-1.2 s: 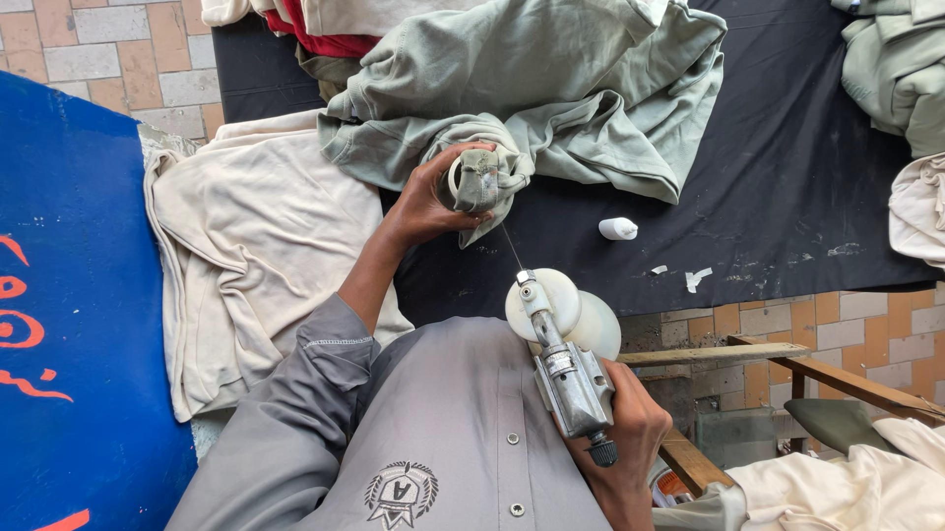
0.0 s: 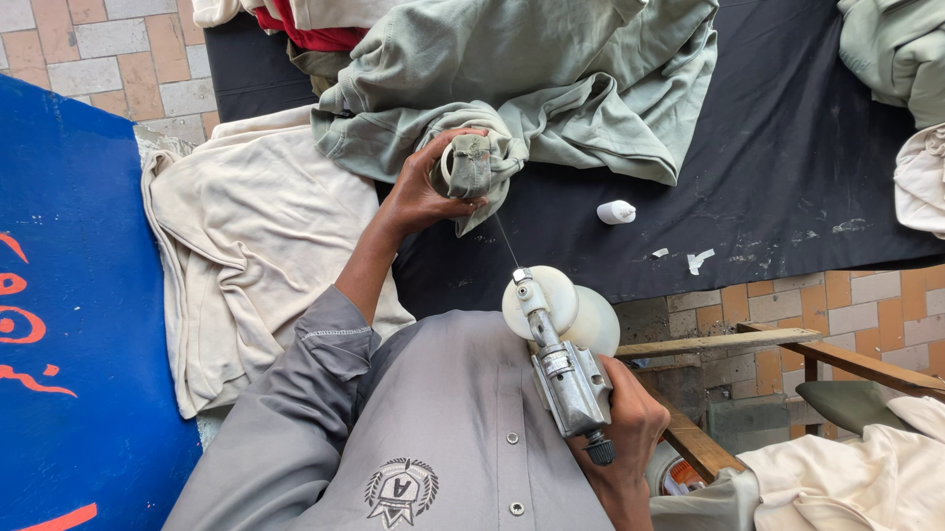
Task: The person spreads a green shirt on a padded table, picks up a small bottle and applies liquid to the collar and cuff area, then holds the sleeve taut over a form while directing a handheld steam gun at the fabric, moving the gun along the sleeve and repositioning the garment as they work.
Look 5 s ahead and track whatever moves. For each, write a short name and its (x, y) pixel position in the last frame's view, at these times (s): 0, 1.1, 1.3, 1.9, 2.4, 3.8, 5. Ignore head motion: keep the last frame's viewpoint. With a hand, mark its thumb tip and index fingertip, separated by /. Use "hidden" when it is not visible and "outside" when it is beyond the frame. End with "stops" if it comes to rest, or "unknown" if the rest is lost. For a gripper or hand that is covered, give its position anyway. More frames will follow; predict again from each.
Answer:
right hand: (565, 394)/(592, 361) (567, 390)/(592, 365) (572, 390)/(594, 365) (573, 391)/(595, 370) (575, 396)/(598, 374) (572, 396)/(595, 377) (574, 401)/(614, 352)

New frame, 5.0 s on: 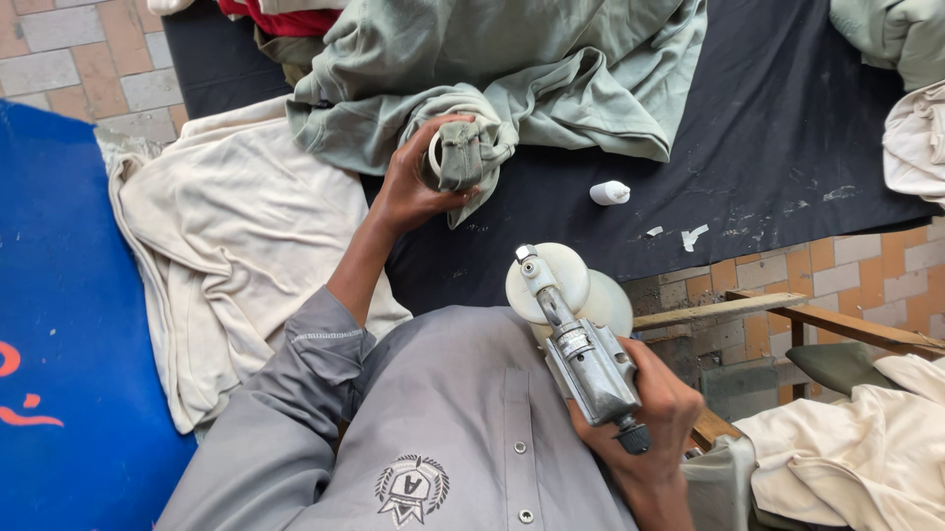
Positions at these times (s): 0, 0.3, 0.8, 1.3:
metal spray gun with white tank: (577, 341) (600, 321) (662, 345) (668, 364)
green shirt: (506, 69) (488, 54) (469, 72) (465, 78)
right hand: (577, 390)/(615, 338) (600, 379)/(647, 313) (674, 394)/(719, 327) (718, 391)/(736, 341)

